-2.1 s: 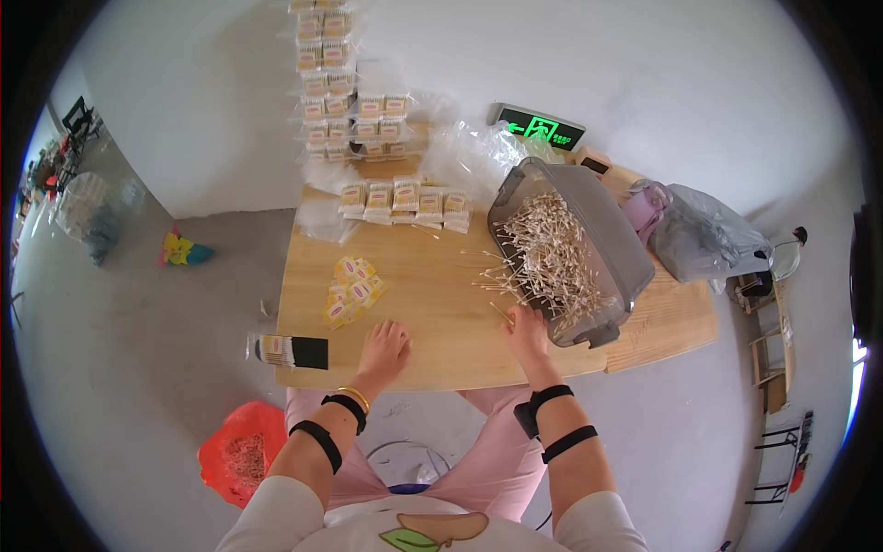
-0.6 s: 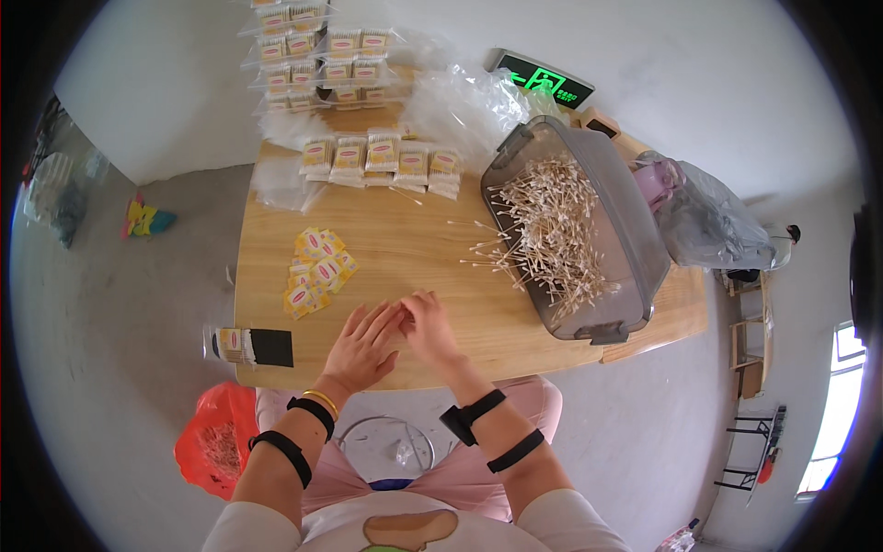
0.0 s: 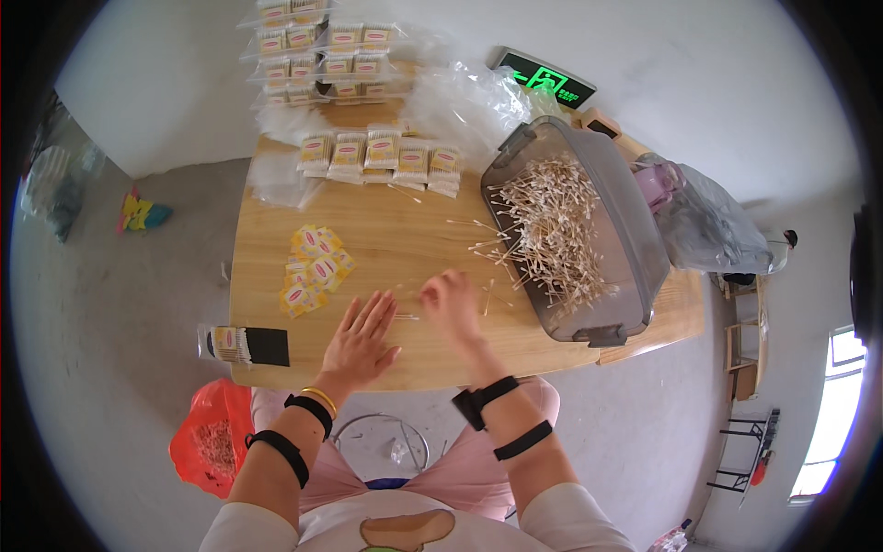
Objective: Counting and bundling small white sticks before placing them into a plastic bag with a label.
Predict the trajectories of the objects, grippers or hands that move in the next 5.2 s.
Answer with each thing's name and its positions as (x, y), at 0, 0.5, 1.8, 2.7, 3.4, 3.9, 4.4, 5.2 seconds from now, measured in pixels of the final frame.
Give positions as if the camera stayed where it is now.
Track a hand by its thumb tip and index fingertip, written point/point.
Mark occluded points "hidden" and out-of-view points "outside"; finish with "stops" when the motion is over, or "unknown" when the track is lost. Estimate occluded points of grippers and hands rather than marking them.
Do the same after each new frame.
bunch of cotton swabs: (403, 316) hidden (398, 333) (398, 336) (399, 332) stops
right hand: (425, 297)/(428, 294) (492, 309)/(499, 301) (409, 309)/(410, 293) (493, 271)/(496, 268) (466, 273)/(477, 265) (488, 253)/(495, 247) (488, 255)/(494, 250) (414, 289)/(414, 282)

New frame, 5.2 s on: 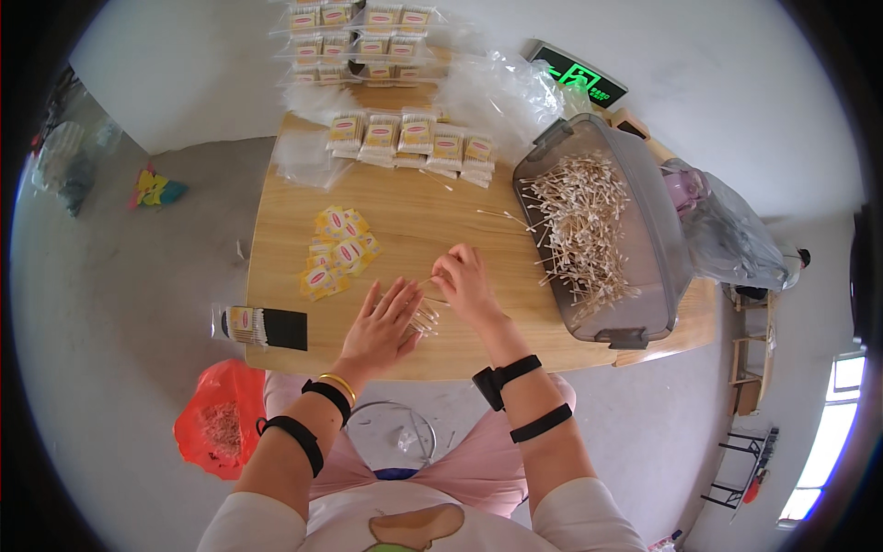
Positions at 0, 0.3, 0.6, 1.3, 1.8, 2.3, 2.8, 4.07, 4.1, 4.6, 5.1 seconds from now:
bunch of cotton swabs: (425, 317) (425, 314) (423, 317) (423, 307) (424, 300) (423, 312) (409, 308) (414, 307) (415, 308) (409, 306) (408, 305)
left hand: (418, 334)/(419, 291) (418, 334)/(418, 291) (421, 333)/(418, 287) (418, 334)/(412, 285) (428, 319)/(416, 272) (425, 337)/(418, 287) (405, 328)/(391, 274) (416, 330)/(407, 277) (414, 327)/(405, 275) (361, 301)/(367, 287) (365, 303)/(367, 287)
right hand: (438, 277)/(439, 270) (454, 284)/(456, 283) (430, 286)/(427, 284) (422, 286)/(418, 267) (470, 299)/(467, 282) (463, 301)/(460, 283) (457, 300)/(452, 280) (460, 299)/(458, 282) (459, 299)/(458, 283) (414, 347)/(409, 327) (409, 348)/(399, 325)

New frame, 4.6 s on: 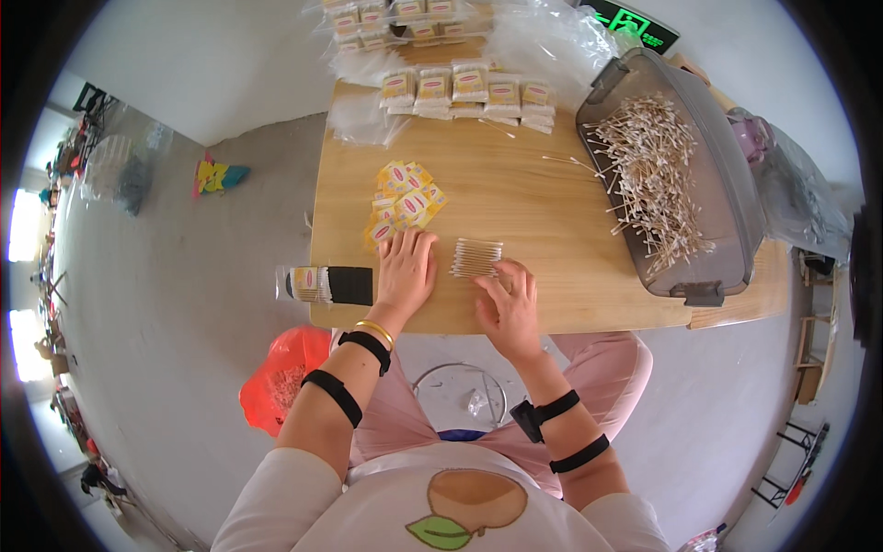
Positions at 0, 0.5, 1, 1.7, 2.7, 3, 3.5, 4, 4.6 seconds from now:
bunch of cotton swabs: (477, 258) (477, 258) (478, 258) (475, 259) (475, 262) (474, 264) (478, 269) (464, 267) (464, 270)
left hand: (428, 255)/(434, 241) (433, 258)/(435, 241) (434, 258)/(436, 239) (434, 260)/(436, 239) (437, 259)/(437, 238) (436, 260)/(437, 239) (457, 288)/(438, 241) (476, 296)/(444, 241) (469, 301)/(455, 249)
right hand: (484, 302)/(478, 280) (478, 303)/(468, 278) (479, 296)/(474, 273) (482, 279)/(478, 262) (490, 265)/(488, 247) (496, 261)/(489, 243) (482, 295)/(503, 242) (461, 293)/(480, 242) (452, 293)/(476, 241)

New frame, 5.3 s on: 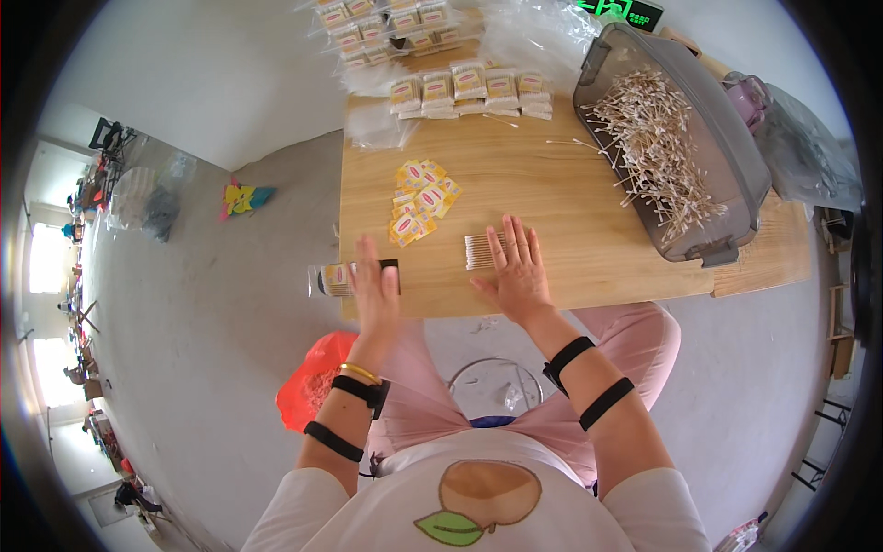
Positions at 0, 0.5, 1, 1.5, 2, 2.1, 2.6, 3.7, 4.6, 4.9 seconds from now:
bunch of cotton swabs: (483, 253) (397, 273) (379, 276) (371, 276) hidden hidden hidden hidden hidden hidden
left hand: (392, 269)/(366, 238) (308, 265)/(309, 265) (328, 257)/(348, 271) (320, 256)/(338, 273) (332, 259)/(334, 275) (325, 264)/(331, 267) (454, 269)/(446, 236) (490, 275)/(489, 235) (496, 278)/(497, 236) (497, 278)/(500, 236)
right hand: (473, 279)/(492, 227) (395, 292)/(402, 249) (387, 293)/(387, 253) (366, 301)/(383, 253) (353, 312)/(370, 259) (351, 310)/(367, 259) (546, 241)/(553, 217) (553, 215)/(551, 207) (513, 244)/(513, 239) (589, 219)/(599, 210)

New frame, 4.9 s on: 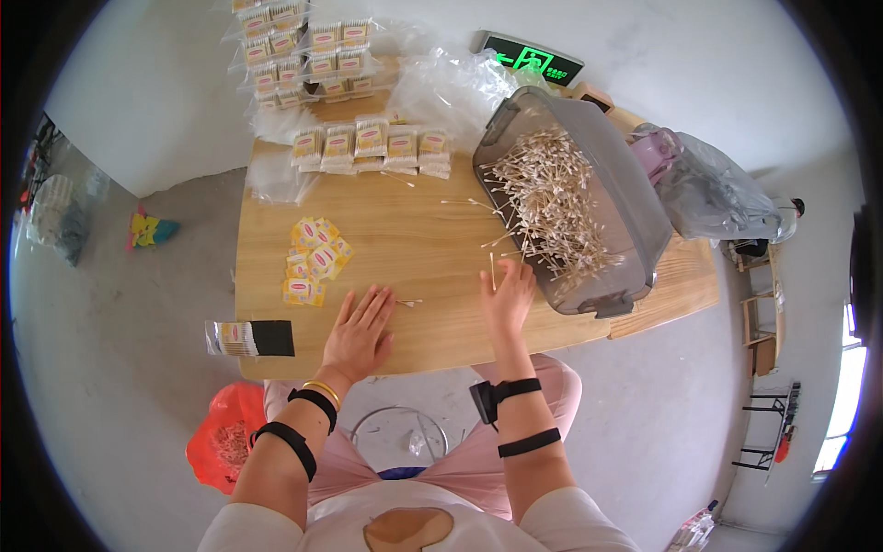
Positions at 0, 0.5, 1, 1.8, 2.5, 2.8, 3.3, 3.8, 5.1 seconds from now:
right hand: (481, 276)/(493, 268) (442, 263)/(440, 256) (457, 248)/(459, 247) (461, 213)/(465, 210) (408, 201)/(410, 194) (472, 233)/(466, 220) (458, 238)/(459, 236) (523, 264)/(516, 244) (432, 260)/(435, 255)

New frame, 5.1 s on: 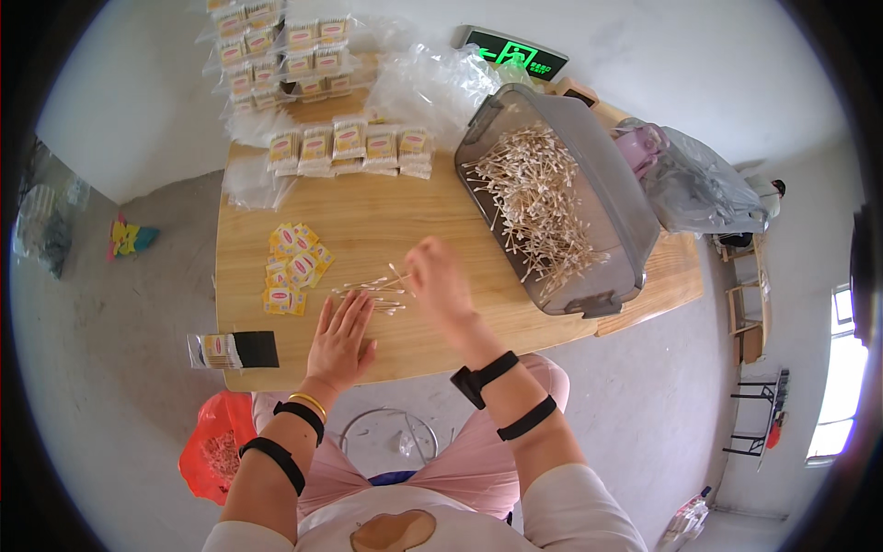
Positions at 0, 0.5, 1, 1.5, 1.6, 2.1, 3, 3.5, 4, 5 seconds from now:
bunch of cotton swabs: (381, 294) (382, 294) (381, 294) (386, 293) (385, 298) (382, 301) (379, 305) (377, 304) (360, 308) (374, 298)
left hand: (372, 343)/(369, 300) (375, 342)/(372, 300) (377, 341)/(368, 296) (387, 321)/(373, 276) (385, 327)/(371, 283) (383, 332)/(367, 285) (388, 334)/(366, 284) (391, 337)/(363, 285) (368, 339)/(328, 286) (390, 321)/(365, 271)
right hand: (416, 263)/(420, 258) (486, 232)/(487, 226) (425, 272)/(422, 262) (427, 279)/(426, 272) (433, 276)/(431, 271) (405, 271)/(395, 268) (430, 274)/(416, 263) (426, 273)/(413, 265) (383, 283)/(369, 271) (415, 292)/(408, 282)

